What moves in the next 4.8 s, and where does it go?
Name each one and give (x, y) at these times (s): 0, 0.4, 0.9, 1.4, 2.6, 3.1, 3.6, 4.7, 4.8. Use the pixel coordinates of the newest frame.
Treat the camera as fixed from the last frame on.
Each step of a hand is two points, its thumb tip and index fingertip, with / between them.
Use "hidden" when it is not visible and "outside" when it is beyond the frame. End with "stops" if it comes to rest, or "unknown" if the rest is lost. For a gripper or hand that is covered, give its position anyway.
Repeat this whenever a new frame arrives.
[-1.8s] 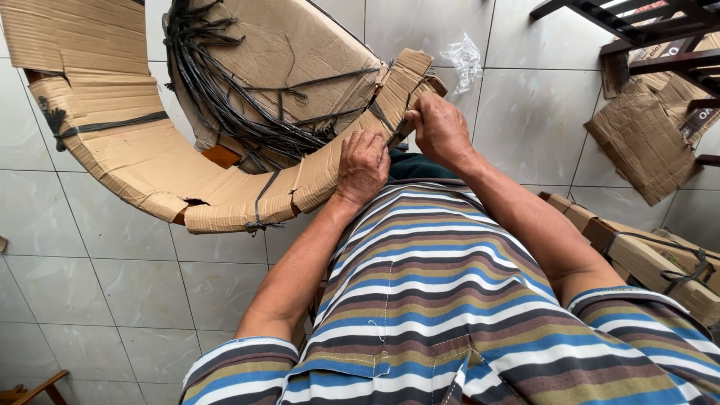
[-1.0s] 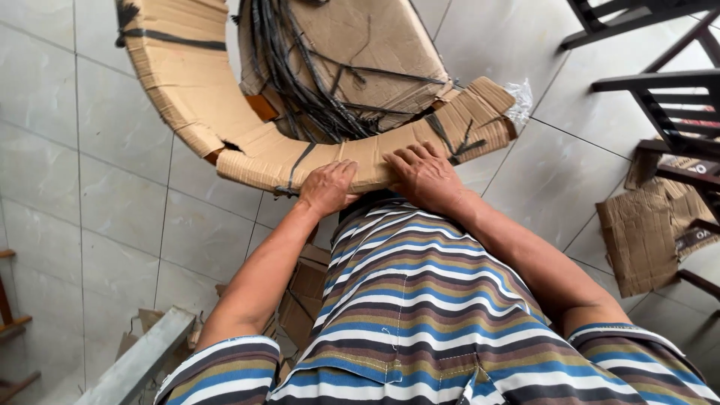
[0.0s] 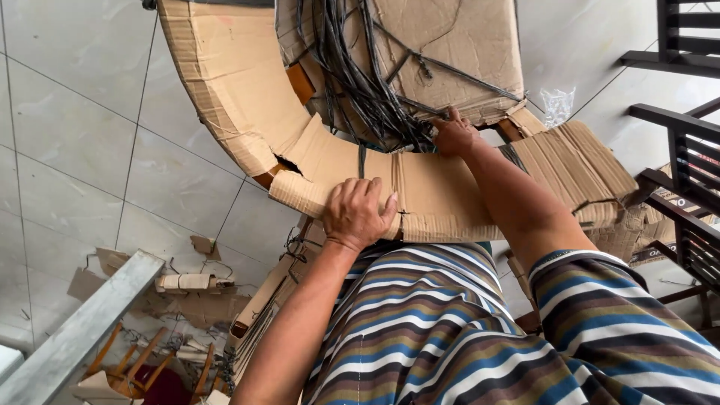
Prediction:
black plastic tie strip: hidden hidden (389, 104) (380, 111) (470, 259) (515, 301) (489, 289) (432, 156) (434, 153)
left hand: (394, 198)/(377, 181) (390, 197)/(374, 182) (384, 198)/(370, 187) (382, 204)/(367, 196) (472, 199)/(474, 209) (512, 257)/(507, 266) (486, 246)/(480, 248) (447, 163)/(431, 157) (444, 156)/(430, 158)
right hand: (431, 139)/(432, 120) (440, 128)/(448, 122) (394, 108)/(387, 102) (390, 118)/(382, 110) (489, 304)/(480, 285) (510, 308)/(540, 279) (508, 315)/(497, 309) (450, 231)/(447, 229) (441, 226)/(438, 225)

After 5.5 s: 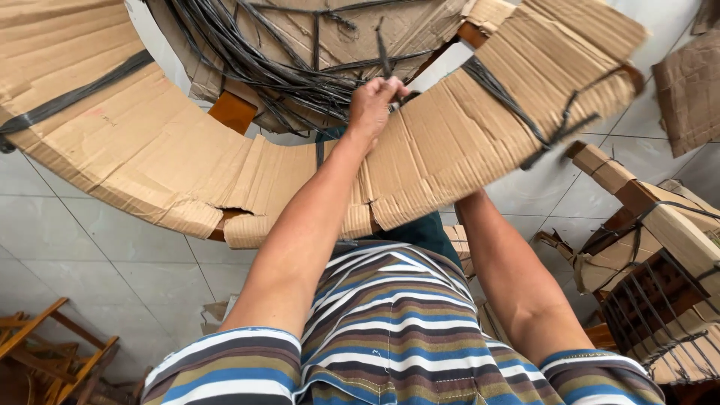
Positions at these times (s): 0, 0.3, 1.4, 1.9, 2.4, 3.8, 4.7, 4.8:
black plastic tie strip: (394, 96) (400, 112) (483, 241) (497, 244) (512, 231) (460, 183) (456, 197) (459, 194)
left hand: (394, 77)/(402, 87) (412, 112)/(414, 125) (473, 246)/(472, 244) (507, 243)/(479, 243) (468, 188)/(451, 188) (485, 161)/(453, 166) (451, 204)/(440, 197) (453, 200)/(436, 196)
right hand: (435, 171)/(444, 174) (460, 187)/(457, 193) (491, 260)/(484, 264) (522, 243)/(511, 242) (585, 275)/(573, 267) (458, 205)/(465, 196) (460, 197)/(456, 189) (467, 197)/(465, 189)

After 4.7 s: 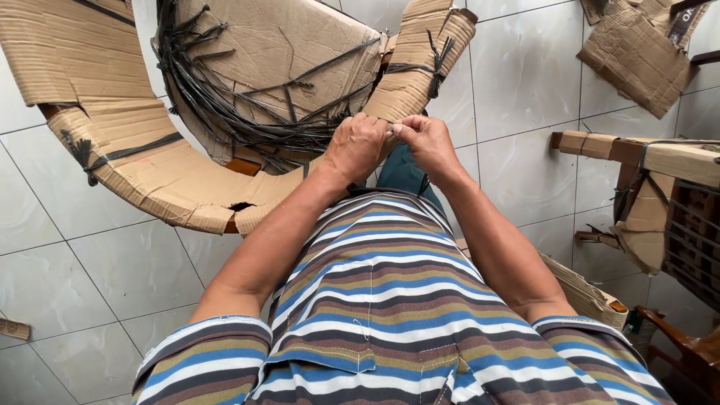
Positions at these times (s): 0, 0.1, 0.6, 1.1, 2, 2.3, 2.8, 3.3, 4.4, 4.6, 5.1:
black plastic tie strip: (390, 130) (392, 128) (413, 146) (405, 112) (385, 116) (385, 117) (390, 117) stops
left hand: (390, 137)/(381, 137) (388, 131)/(378, 138) (394, 117)/(394, 134) (405, 127)/(403, 132) (392, 117)/(393, 122) (390, 117)/(390, 121) (398, 119)/(397, 124) (395, 115)/(394, 124) (394, 112)/(394, 120) (390, 108)/(392, 113) (391, 128)/(384, 103)
right hand: (391, 126)/(389, 125) (398, 126)/(395, 123) (439, 161)/(433, 168) (450, 87)/(437, 81) (404, 124)/(395, 122) (395, 130)/(398, 127) (414, 114)/(411, 106) (401, 120)/(403, 122) (397, 121)/(395, 121) (395, 121)/(396, 126) (399, 119)/(398, 117)

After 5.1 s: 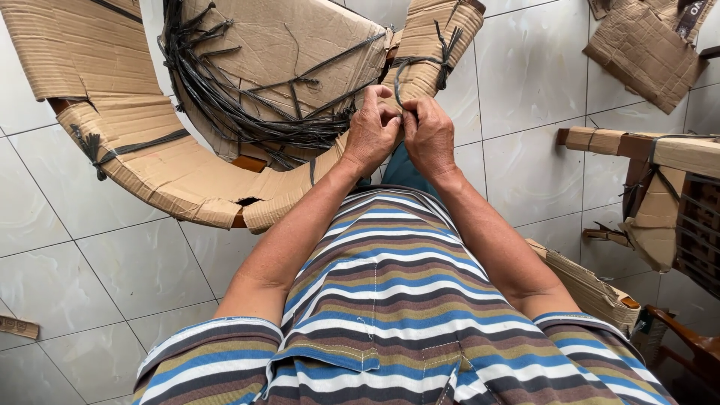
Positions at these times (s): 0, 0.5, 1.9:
black plastic tie strip: (399, 104) (397, 112) (398, 125)
left hand: (397, 119)/(390, 94) (394, 121)/(397, 94) (390, 136)/(389, 137)
right hand: (406, 110)/(404, 108) (407, 120)/(405, 123) (423, 113)/(427, 123)

